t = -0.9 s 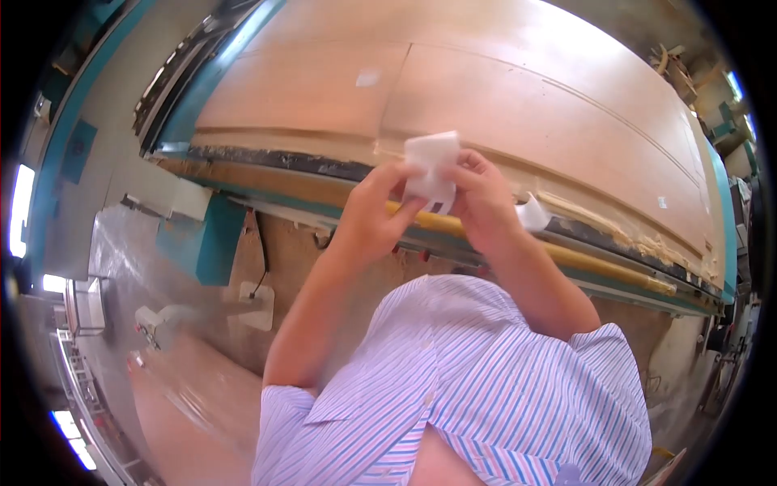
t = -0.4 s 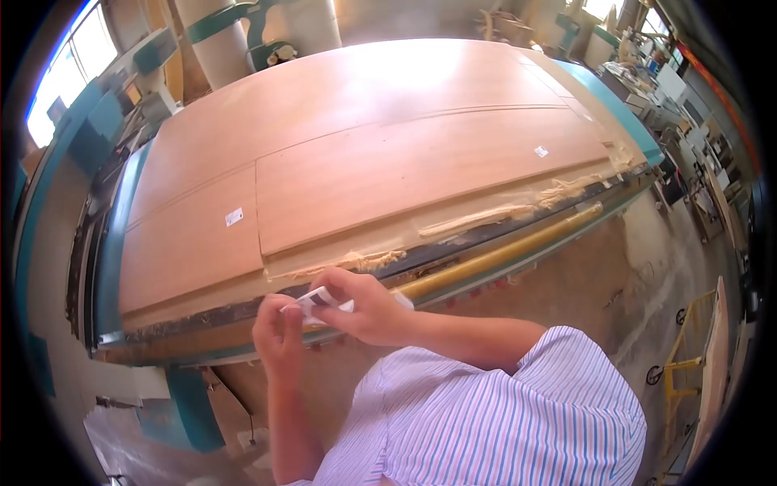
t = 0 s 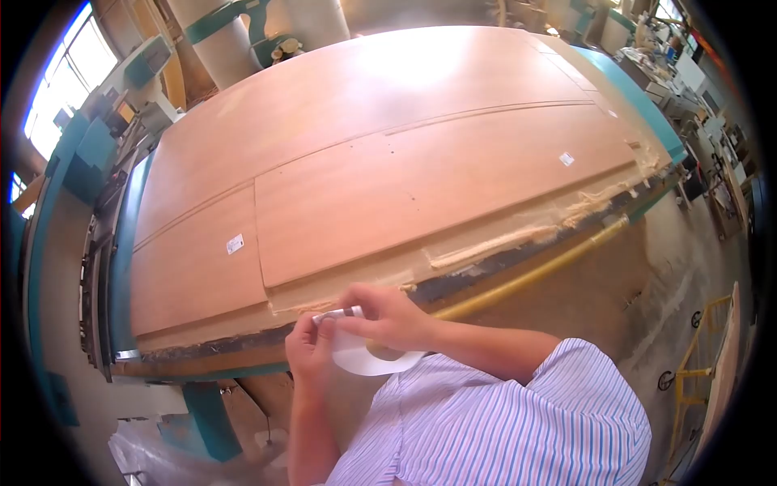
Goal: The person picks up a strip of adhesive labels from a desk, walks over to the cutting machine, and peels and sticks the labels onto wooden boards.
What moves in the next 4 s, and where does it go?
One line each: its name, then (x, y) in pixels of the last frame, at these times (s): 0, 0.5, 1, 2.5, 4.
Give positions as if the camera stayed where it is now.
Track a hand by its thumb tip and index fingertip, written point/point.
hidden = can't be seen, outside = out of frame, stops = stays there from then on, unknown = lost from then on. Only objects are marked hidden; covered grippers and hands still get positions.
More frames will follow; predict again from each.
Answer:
white label backing strip: (347, 340) (396, 235) (365, 273) (336, 310) (674, 290)
small white printed adhesive label: hidden hidden (456, 113) (382, 114) (382, 114)
left hand: (330, 319)/(331, 319) (383, 231)/(385, 241) (350, 264)/(352, 276) (307, 300)/(317, 300) (669, 289)/(668, 299)
right hand: (343, 324)/(345, 313) (399, 205)/(400, 206) (458, 107)/(459, 105) (385, 243)/(367, 230) (681, 287)/(679, 282)

